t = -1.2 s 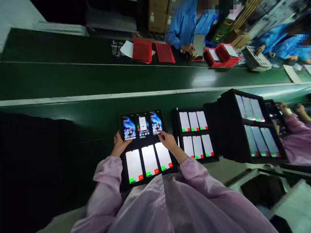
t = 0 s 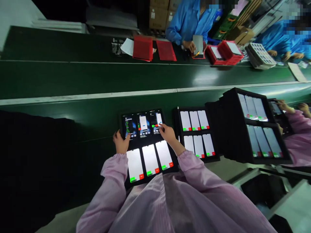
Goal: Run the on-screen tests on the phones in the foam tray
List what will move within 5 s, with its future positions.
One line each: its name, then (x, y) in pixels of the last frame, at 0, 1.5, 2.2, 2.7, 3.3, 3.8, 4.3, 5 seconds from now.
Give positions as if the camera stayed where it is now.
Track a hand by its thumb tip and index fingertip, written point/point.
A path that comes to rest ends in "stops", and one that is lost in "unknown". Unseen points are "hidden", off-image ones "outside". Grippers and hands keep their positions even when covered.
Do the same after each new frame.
left hand: (127, 133)/(120, 128) (123, 122)/(121, 122) (119, 122)/(119, 123) (120, 121)/(119, 123) (117, 121)/(119, 123) (118, 124)/(118, 122) (122, 124)/(119, 122) (119, 132)/(119, 129)
right hand: (159, 128)/(157, 124) (157, 123)/(156, 124) (148, 123)/(146, 121) (145, 123)/(144, 123) (156, 120)/(155, 122) (151, 122)/(149, 120) (146, 123)/(144, 121) (156, 136)/(153, 132)

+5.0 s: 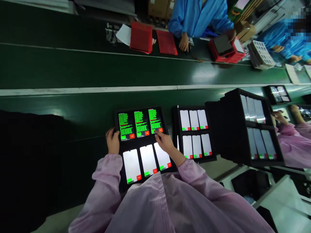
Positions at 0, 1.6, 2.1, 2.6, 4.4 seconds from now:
black foam tray of six phones: (145, 143) (145, 143) (145, 143) (145, 143) (203, 138)
right hand: (155, 135)/(152, 132) (147, 135)/(144, 131) (145, 137)/(142, 132) (153, 135)/(150, 130) (207, 154)/(202, 150)

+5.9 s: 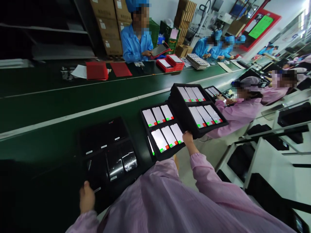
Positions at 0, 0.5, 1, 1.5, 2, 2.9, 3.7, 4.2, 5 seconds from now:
left hand: (84, 180)/(85, 184) (95, 177)/(92, 180) (115, 162)/(93, 162) (112, 159)/(92, 160) (113, 159)/(93, 159) (115, 158)/(94, 157) (117, 153)/(95, 149) (107, 151)/(91, 154) (101, 166)/(93, 170)
right hand: (178, 138)/(180, 135) (163, 141)/(158, 137) (131, 153)/(132, 141) (130, 155)/(132, 141) (127, 156)/(133, 138) (128, 158)/(125, 145) (121, 152)/(123, 138) unknown

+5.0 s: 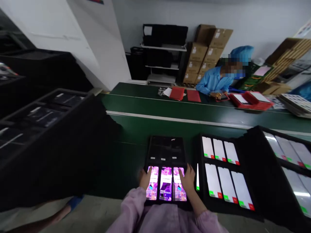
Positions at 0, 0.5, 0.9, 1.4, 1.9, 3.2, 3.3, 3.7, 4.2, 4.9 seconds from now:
left hand: (149, 166)/(143, 165) (160, 148)/(150, 139) (159, 146)/(150, 137) (159, 146)/(150, 137) (159, 146)/(150, 137) (156, 147)/(147, 141) (151, 152)/(144, 148) (151, 156)/(144, 152) (150, 144)/(145, 144) (149, 181)/(144, 172)
right hand: (179, 166)/(184, 163) (174, 154)/(181, 150) (172, 150)/(180, 147) (173, 152)/(182, 148) (172, 150)/(180, 145) (170, 155)/(168, 153) (167, 160)/(166, 159) (162, 159)/(163, 153) (175, 156)/(175, 154) (164, 200)/(161, 188)

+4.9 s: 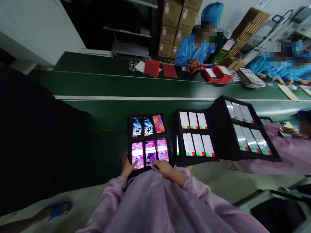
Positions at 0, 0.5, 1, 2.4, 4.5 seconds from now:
right hand: (151, 167)/(147, 160) (155, 158)/(153, 151) (159, 157)/(155, 150) (164, 165)/(161, 160) (155, 156)/(152, 151)

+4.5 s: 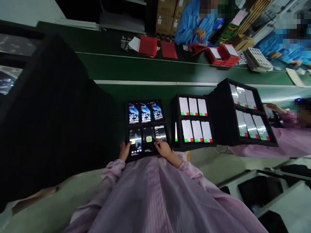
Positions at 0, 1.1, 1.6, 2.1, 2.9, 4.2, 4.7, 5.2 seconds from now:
right hand: (153, 143)/(151, 138) (159, 137)/(157, 135) (160, 139)/(158, 139) (161, 143)/(158, 141) (162, 149)/(158, 146) (153, 141)/(151, 135) (154, 143)/(152, 137) (151, 144)/(148, 138)

